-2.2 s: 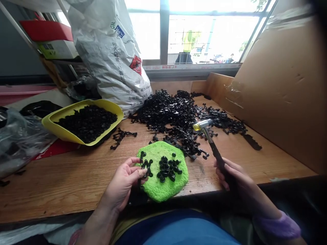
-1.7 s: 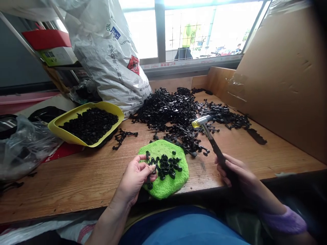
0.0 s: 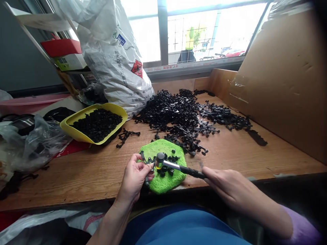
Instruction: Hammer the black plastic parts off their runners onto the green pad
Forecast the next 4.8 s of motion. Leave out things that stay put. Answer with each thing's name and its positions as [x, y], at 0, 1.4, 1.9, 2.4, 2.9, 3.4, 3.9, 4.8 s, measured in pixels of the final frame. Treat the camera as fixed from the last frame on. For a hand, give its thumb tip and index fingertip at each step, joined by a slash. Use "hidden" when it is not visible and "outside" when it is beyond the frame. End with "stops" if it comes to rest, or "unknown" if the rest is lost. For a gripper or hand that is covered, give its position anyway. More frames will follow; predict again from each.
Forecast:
small hammer with yellow tip and black handle: [185, 170] hidden hidden [211, 156] [205, 154] [198, 158] [199, 167] [192, 167]
black plastic runner with parts: [148, 167] hidden hidden [149, 178] [154, 178] stops
right hand: [210, 180]/[212, 187] [221, 172]/[215, 171] unknown

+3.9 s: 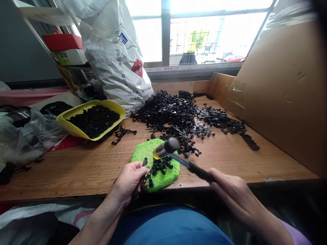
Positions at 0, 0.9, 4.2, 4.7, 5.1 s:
small hammer with yellow tip and black handle: [190, 166] [184, 166] [201, 150] stops
black plastic runner with parts: [119, 135] [119, 135] [118, 141] [107, 160] [114, 160]
left hand: [151, 168]/[146, 173] [151, 168]/[145, 173] [114, 143]/[116, 142] [107, 154]/[111, 157] [114, 156]/[105, 159]
right hand: [207, 183]/[206, 190] [204, 180]/[201, 183] [210, 162]/[202, 167] [210, 162]/[205, 170] [210, 163]/[205, 171]

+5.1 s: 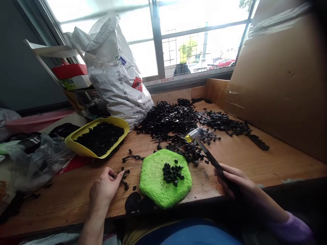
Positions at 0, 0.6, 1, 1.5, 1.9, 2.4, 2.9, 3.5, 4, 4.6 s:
small hammer with yellow tip and black handle: [211, 159] [210, 156] [210, 157] [210, 155] [195, 163] [185, 167] [186, 166] [194, 164] [193, 164] [191, 154]
black plastic runner with parts: [123, 177] [137, 175] [153, 164] [159, 166] stops
left hand: [123, 172]/[114, 176] [138, 180]/[136, 176] [154, 161]/[150, 156] [161, 162]/[157, 156] [163, 163]/[156, 157] [162, 163]/[155, 158] [161, 162]/[155, 158] [160, 163]/[160, 157] stops
right hand: [223, 170]/[219, 179] [223, 170]/[214, 172] [223, 171]/[213, 172] [225, 171]/[214, 172] [215, 175]/[208, 178] [207, 177]/[207, 182] [207, 175]/[206, 181] [211, 175]/[205, 180] [211, 177]/[206, 179] [207, 168]/[207, 175]

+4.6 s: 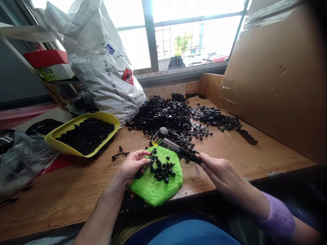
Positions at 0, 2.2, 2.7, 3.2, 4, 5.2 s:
small hammer with yellow tip and black handle: [183, 151] [201, 154] [205, 147] [208, 152] [200, 152] [198, 152]
cluster of small black plastic parts: [163, 170] [165, 169] [162, 167] [159, 165] [156, 168] [156, 168]
left hand: [153, 160]/[152, 154] [183, 188]/[191, 167] unknown
right hand: [198, 165]/[198, 172] [212, 162]/[202, 165] [222, 168]/[211, 165] [221, 166]/[211, 166] [211, 166]/[203, 168] [211, 165]/[204, 170]

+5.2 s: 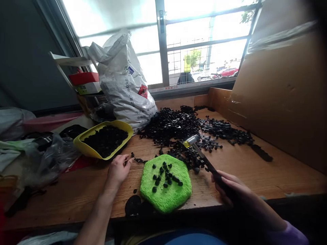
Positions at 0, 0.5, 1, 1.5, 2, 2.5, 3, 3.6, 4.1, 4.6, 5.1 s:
small hammer with yellow tip and black handle: [207, 163] [209, 163] [209, 162] [208, 163] [209, 163] [208, 161] [208, 162] [178, 159] [173, 162] [175, 157] [177, 159]
black plastic runner with parts: [135, 159] [136, 162] [138, 169] [130, 177] [146, 174] [146, 169] stops
left hand: [133, 158]/[130, 156] [140, 161]/[136, 163] [141, 173]/[139, 174] [136, 176]/[136, 176] [149, 167]/[148, 165] [150, 163]/[150, 161] [153, 163]/[154, 162] [153, 162]/[152, 162] stops
right hand: [221, 177]/[214, 181] [221, 177]/[213, 181] [221, 176]/[215, 182] [221, 177]/[215, 181] [221, 177]/[215, 182] [221, 177]/[215, 182] [221, 176]/[215, 182] [193, 169]/[195, 176] stops

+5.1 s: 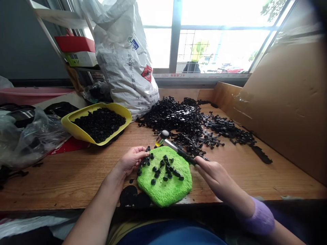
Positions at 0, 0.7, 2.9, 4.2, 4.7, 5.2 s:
small hammer with yellow tip and black handle: [181, 152] [190, 161] [222, 161] [230, 159] [251, 152] [251, 162]
right hand: [196, 165]/[197, 171] [205, 176]/[201, 180] [230, 176]/[223, 181] [242, 177]/[231, 177] [250, 173]/[243, 170] [250, 173]/[245, 170]

